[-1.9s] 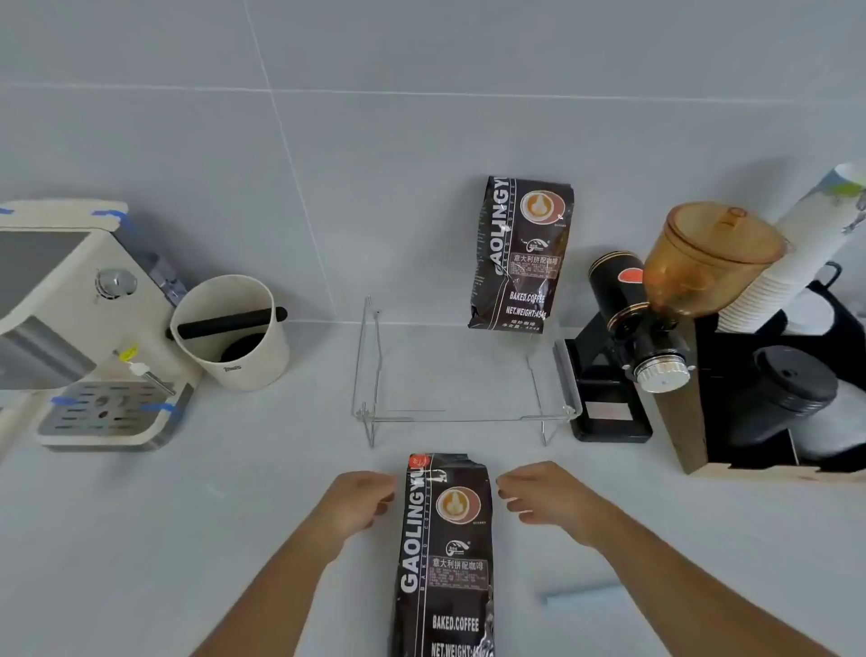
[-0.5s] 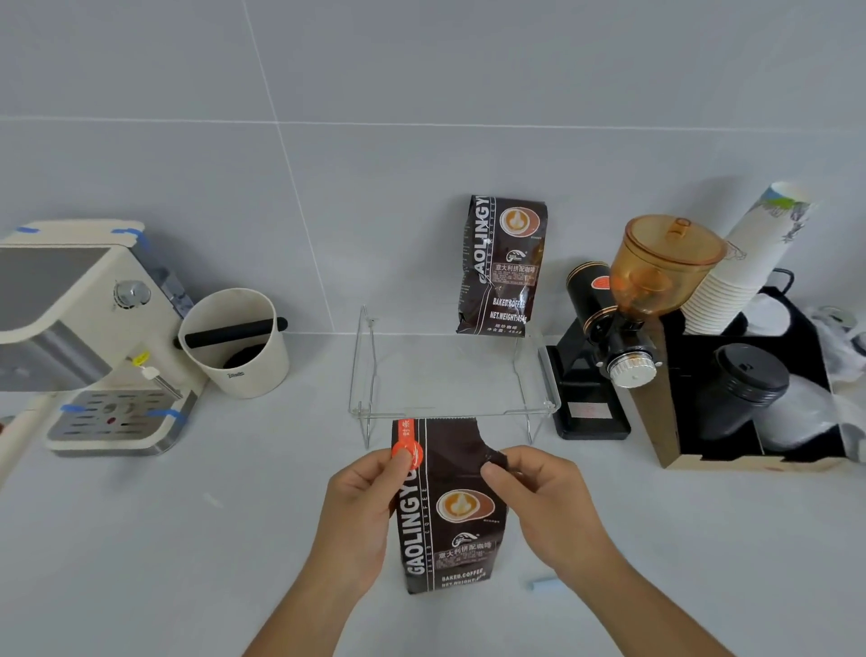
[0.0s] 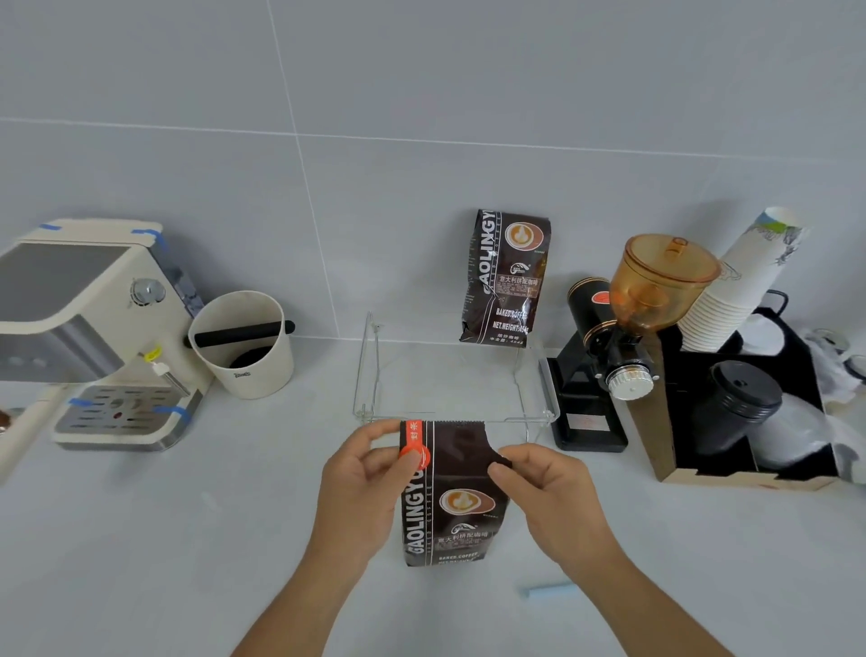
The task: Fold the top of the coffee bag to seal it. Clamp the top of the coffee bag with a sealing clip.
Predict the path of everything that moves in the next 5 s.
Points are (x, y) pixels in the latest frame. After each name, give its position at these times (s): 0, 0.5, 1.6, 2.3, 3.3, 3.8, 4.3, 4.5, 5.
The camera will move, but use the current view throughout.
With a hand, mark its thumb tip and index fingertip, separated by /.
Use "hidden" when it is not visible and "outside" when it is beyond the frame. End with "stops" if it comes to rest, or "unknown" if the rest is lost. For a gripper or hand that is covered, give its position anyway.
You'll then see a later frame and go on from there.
dark brown coffee bag: (452, 499) (445, 507) (447, 520) (442, 528) (451, 513) stops
light blue sealing clip: (551, 589) (551, 589) (551, 589) (551, 589) (551, 589) (580, 548) (581, 549) (576, 536) (542, 475)
left hand: (419, 453)/(412, 427) (417, 469)/(423, 443) (413, 469)/(431, 463) (437, 491)/(445, 487) (418, 489)/(420, 490) (417, 494)/(421, 491) (410, 491)/(417, 483) (411, 485)/(422, 477) (404, 483)/(419, 462)
right hand: (490, 470)/(484, 463) (462, 474)/(455, 446) (470, 469)/(465, 465) (461, 499)/(445, 496) (543, 476)/(538, 470) (612, 560)/(608, 559) (611, 561)/(613, 573) (610, 554)/(608, 562) (586, 489)/(579, 486)

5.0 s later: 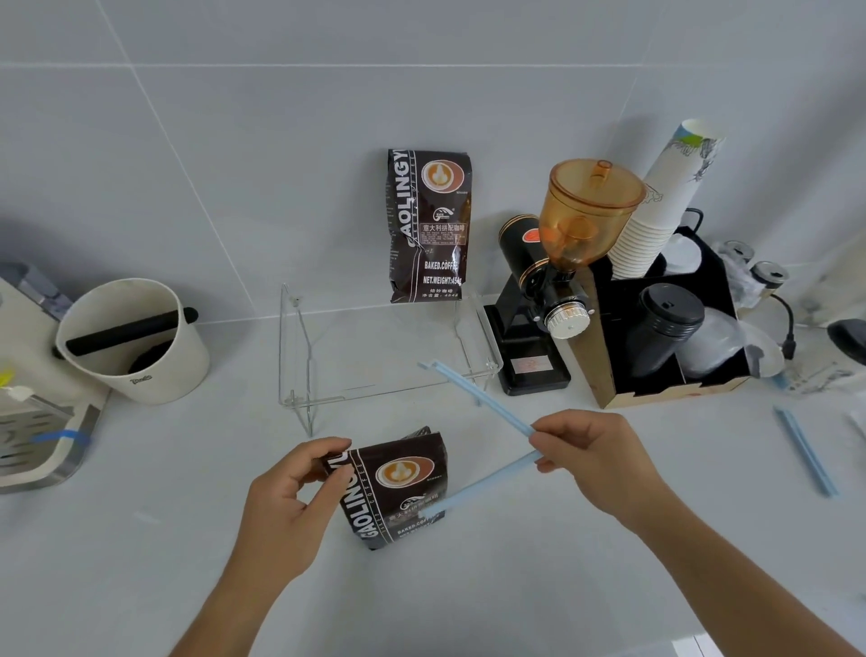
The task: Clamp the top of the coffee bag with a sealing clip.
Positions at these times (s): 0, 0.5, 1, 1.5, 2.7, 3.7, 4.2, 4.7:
dark brown coffee bag: (395, 489) (393, 494) (391, 490) (390, 496) (387, 503) (387, 510) (388, 504) (392, 497)
light blue sealing clip: (490, 433) (389, 453) (388, 468) (377, 458) (368, 467) (372, 475) (369, 465) (379, 459)
left hand: (345, 472)/(355, 449) (349, 469)/(355, 456) (347, 462)/(353, 455) (339, 474)/(349, 456) (325, 493)/(308, 481) (325, 494)/(286, 511) (326, 488)/(314, 503) (344, 512)/(340, 479)
right hand: (534, 439)/(527, 438) (447, 428)/(434, 429) (447, 458)/(423, 435) (446, 457)/(432, 435) (439, 454)/(427, 451) (433, 457)/(423, 451) (434, 456)/(415, 433) (429, 484)/(413, 445)

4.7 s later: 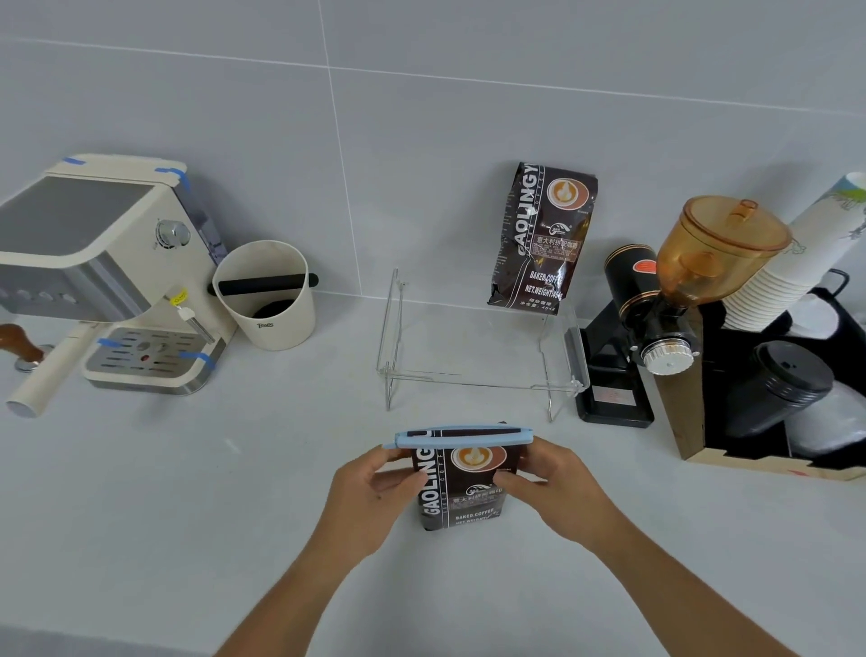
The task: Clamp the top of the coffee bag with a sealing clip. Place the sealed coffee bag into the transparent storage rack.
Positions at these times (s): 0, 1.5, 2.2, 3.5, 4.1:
dark brown coffee bag: (464, 478) (453, 424) (452, 259) (444, 225) (447, 227)
light blue sealing clip: (463, 438) (447, 364) (448, 171) (445, 162) (450, 156)
left hand: (420, 478)/(422, 447) (413, 444)/(426, 422) (402, 284)/(417, 256) (418, 239)/(426, 219) (424, 231)/(426, 211)
right hand: (499, 476)/(490, 437) (496, 432)/(481, 422) (499, 271)/(487, 259) (469, 236)/(457, 211) (470, 226)/(459, 207)

